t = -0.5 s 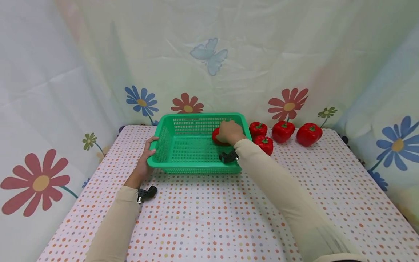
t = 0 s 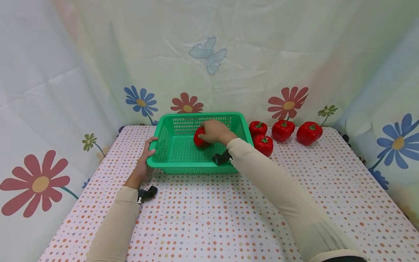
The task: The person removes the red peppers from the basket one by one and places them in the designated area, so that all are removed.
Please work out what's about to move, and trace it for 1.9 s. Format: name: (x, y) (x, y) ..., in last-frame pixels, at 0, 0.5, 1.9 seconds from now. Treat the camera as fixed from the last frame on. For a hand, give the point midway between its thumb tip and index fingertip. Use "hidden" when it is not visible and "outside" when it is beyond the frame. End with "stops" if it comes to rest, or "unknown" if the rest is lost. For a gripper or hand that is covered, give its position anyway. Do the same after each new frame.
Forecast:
red bell pepper: (203, 137) (193, 143) (191, 142)
right hand: (209, 132) (196, 143) (201, 140)

